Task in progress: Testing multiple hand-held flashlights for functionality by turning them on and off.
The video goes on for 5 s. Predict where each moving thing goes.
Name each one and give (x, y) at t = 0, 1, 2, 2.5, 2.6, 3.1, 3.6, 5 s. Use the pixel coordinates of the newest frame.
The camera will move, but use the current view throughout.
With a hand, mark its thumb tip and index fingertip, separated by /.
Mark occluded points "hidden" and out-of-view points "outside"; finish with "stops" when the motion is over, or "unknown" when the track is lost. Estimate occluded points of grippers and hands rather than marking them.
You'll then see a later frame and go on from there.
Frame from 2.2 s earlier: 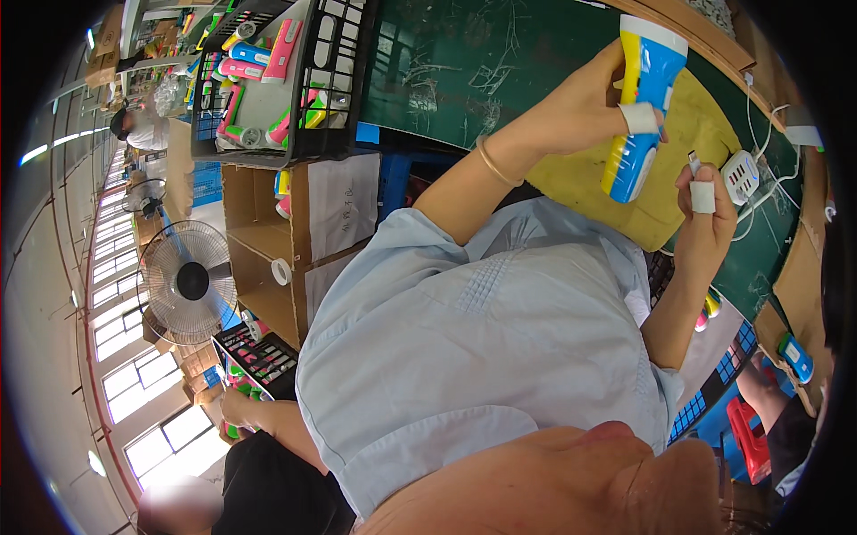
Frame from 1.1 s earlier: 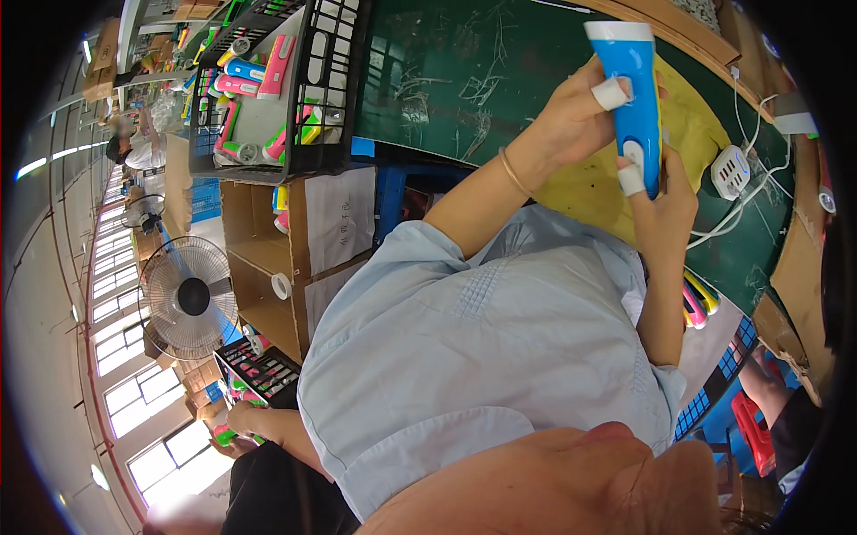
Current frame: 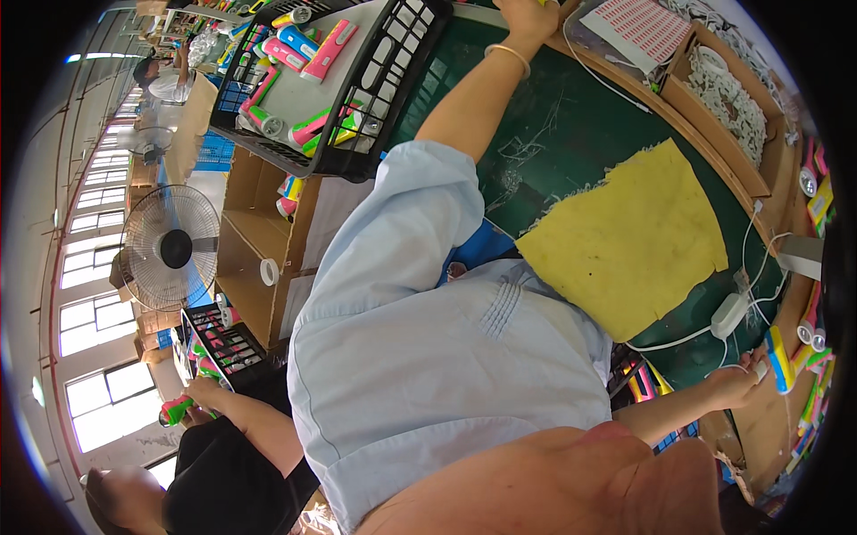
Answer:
blue and yellow flashlight: (779, 358) (781, 388) stops
green and yellow flashlight: hidden (616, 260) (647, 194) (643, 250) (640, 262) (656, 313) (664, 343) (652, 272)
white USB charging cable: (753, 370) (666, 263) (691, 293) (654, 256) (647, 270) (571, 351) (653, 282) (652, 258)
left hand: (557, 2)/outside (653, 223)/(653, 212) (684, 180)/(655, 125) (683, 216)/(677, 215) (685, 217)/(679, 215) (615, 137)/(673, 187) (613, 152)/(667, 193) (647, 262)/(642, 206)
right hand: (761, 363)/(767, 352) (647, 276)/(649, 256) (688, 300)/(693, 283) (666, 270)/(664, 255) (656, 286)/(654, 269) (586, 322)/(593, 305) (655, 286)/(644, 279) (663, 271)/(667, 258)

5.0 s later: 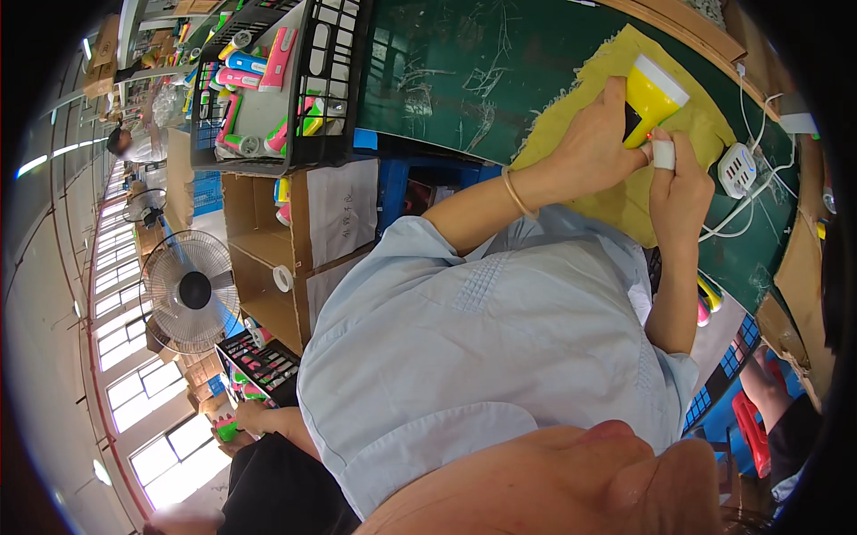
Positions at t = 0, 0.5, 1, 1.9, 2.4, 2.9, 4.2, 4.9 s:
green and yellow flashlight: (641, 118) (630, 108) (642, 122) (793, 282) stops
blue and pink flashlight: hidden hidden hidden (678, 117) (613, 117) (638, 120) (615, 133) (629, 140)
white USB charging cable: (652, 139) (687, 135) hidden hidden (666, 150) (681, 170) hidden hidden
left hand: (650, 148)/(622, 91) (607, 55)/(635, 56) (621, 46)/(654, 85) (640, 138)/(642, 124) (623, 87)/(631, 94) (661, 100)/(660, 104) (637, 118)/(637, 116) (649, 141)/(648, 114)
right hand: (668, 149)/(667, 134) (640, 158)/(665, 145) (657, 149)/(643, 133) (688, 116)/(671, 101) (649, 172)/(644, 156) (685, 174)/(677, 154) outside (673, 166)/(675, 148)

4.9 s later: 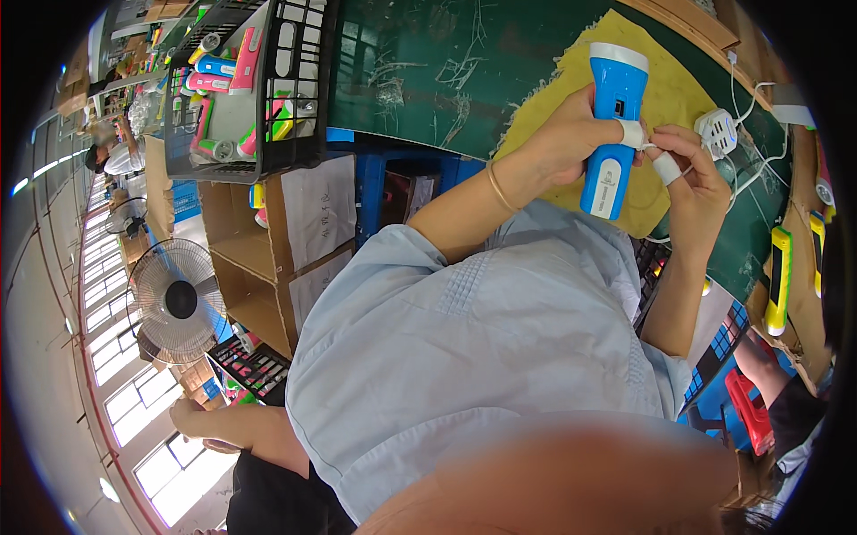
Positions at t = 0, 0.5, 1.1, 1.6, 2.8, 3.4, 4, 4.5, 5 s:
blue and pink flashlight: (613, 131) (614, 144) (611, 148) (519, 39) hidden hidden hidden hidden hidden
pink and yellow flashlight: outside outside outside outside (604, 95) (740, 304) (628, 105) (616, 47) (629, 86)
white USB charging cable: hidden (687, 96) (687, 96) (666, 118) hidden hidden hidden (680, 163) (648, 127)
left hand: (635, 134)/(634, 103) (632, 169)/(639, 117) (636, 162)/(631, 129) outside/(526, 9) (573, 66)/(600, 78) (612, 124)/(626, 69) (643, 61)/(658, 86) (648, 68)/outside (650, 66)/(652, 72)
right hand: (660, 158)/(662, 140) (665, 149)/(658, 135) (652, 141)/(662, 131) (635, 135)/(640, 131) (646, 126)/(681, 81) (670, 186)/(676, 161) (665, 169)/(668, 142) (682, 169)/(679, 151) (664, 136)/(663, 122)

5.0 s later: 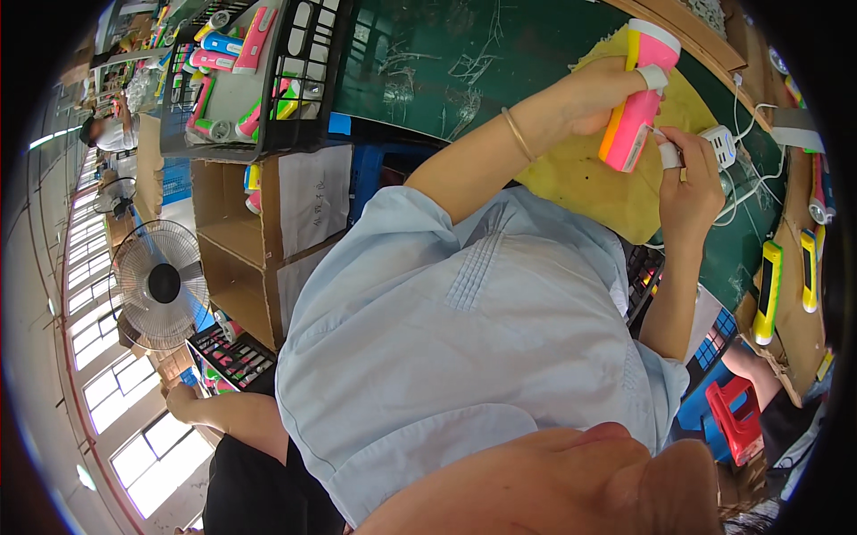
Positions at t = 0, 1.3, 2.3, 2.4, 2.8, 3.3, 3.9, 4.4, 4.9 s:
pink and yellow flashlight: (639, 96) (615, 99) (600, 116) (605, 119) (607, 107) (608, 94) outside (258, 65) (258, 65)
white USB charging cable: (656, 135) hidden (662, 122) (653, 123) (638, 112) (633, 104) (677, 141) (672, 147) (668, 141)
left hand: (662, 80)/(662, 86) (643, 98)/(635, 69) (630, 121)/(618, 95) (632, 127)/(623, 94) (624, 136)/(608, 79) (621, 124)/(592, 73) outside outside outside
right hand: (669, 146)/(669, 133) (630, 141)/(619, 130) (665, 135)/(649, 147) (658, 134)/(644, 145) (645, 127)/(642, 124) (633, 114)/(631, 112) (672, 155)/(658, 148) (666, 159)/(655, 152) (658, 173)/(647, 145)

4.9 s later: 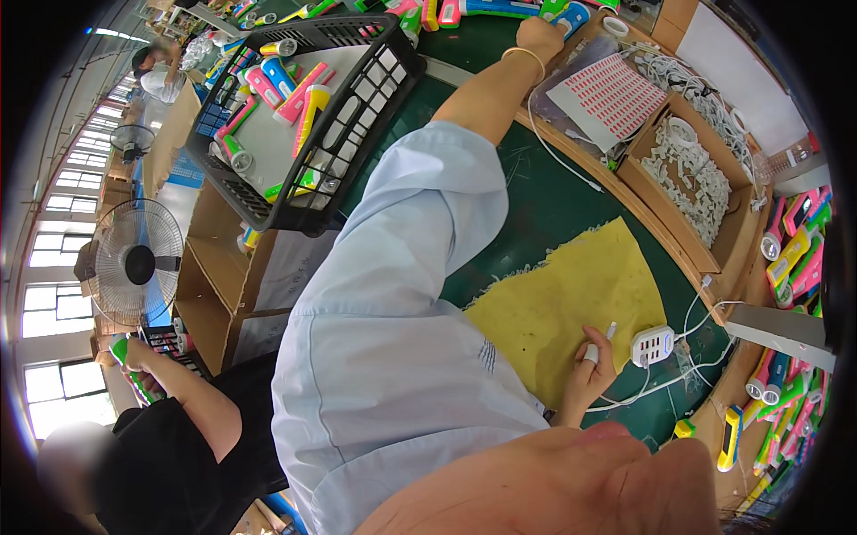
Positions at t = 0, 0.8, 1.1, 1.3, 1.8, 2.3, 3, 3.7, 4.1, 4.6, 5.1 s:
blue and yellow flashlight: (568, 23) (557, 322) (585, 310) (590, 307) (595, 250) (585, 295) (546, 299) (564, 305) (572, 322) (575, 308) (586, 303)
white USB charging cable: (611, 330) (589, 342) (601, 343) (598, 347) (608, 354) (583, 328) (552, 358) (588, 354) (598, 342) (591, 327) (596, 324)
left hand: (565, 30)/(548, 35) (581, 311)/(586, 306) (617, 300)/(616, 298) (623, 297)/(624, 293) (605, 245)/(588, 185) (611, 276)/(609, 276) (534, 248)/(595, 283) (590, 322)/(590, 291) (569, 354)/(596, 282) (573, 347)/(581, 289) (586, 341)/(586, 281)
right hand: (592, 353)/(591, 329) (553, 348)/(570, 331) (577, 354)/(581, 339) (575, 354)/(578, 341) (603, 360)/(604, 342) (592, 340)/(594, 329) (523, 355)/(560, 347) (583, 366)/(574, 361) (596, 358)/(590, 355) (589, 337)/(594, 337) (597, 327)/(601, 332)

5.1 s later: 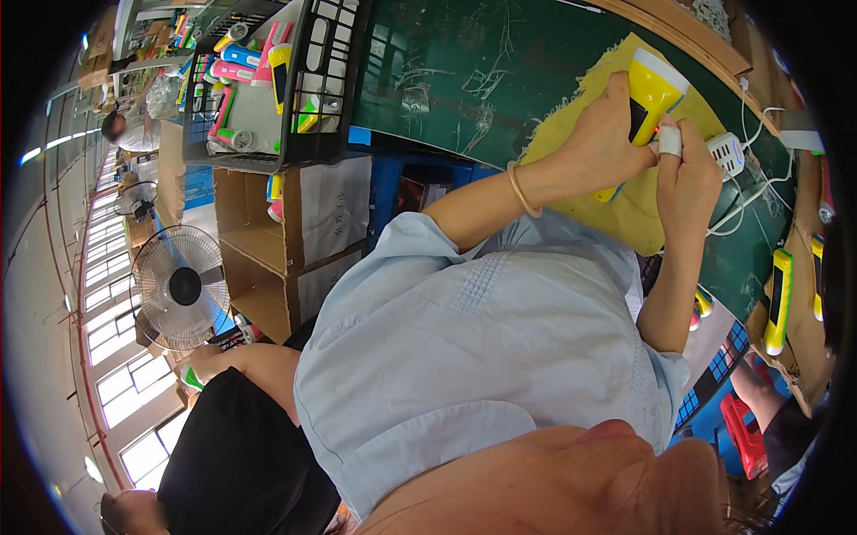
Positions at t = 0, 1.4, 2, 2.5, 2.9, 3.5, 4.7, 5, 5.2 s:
blue and yellow flashlight: (640, 123) (816, 251) (805, 258) stops
pink and green flashlight: hidden hidden hidden outside (701, 115) (654, 119) (642, 118) (646, 99) (620, 98)
white USB charging cable: (662, 128) (802, 249) (716, 162) (671, 95) (671, 131) (666, 177) (654, 150) (634, 188) hidden
left hand: (659, 156)/(630, 92) outside outside outside (634, 165)/(646, 190) (672, 88)/(682, 103) (664, 95)/(664, 101) (634, 53)/(667, 75) (572, 19)/(642, 54)
right hand: (663, 129)/(669, 137) (809, 240)/(808, 225) (728, 174)/(722, 156) (681, 107)/(651, 90) (669, 152)/(698, 141) (651, 195)/(652, 175) (674, 164)/(671, 145) (634, 208)/(637, 180) (609, 243)/(598, 219)

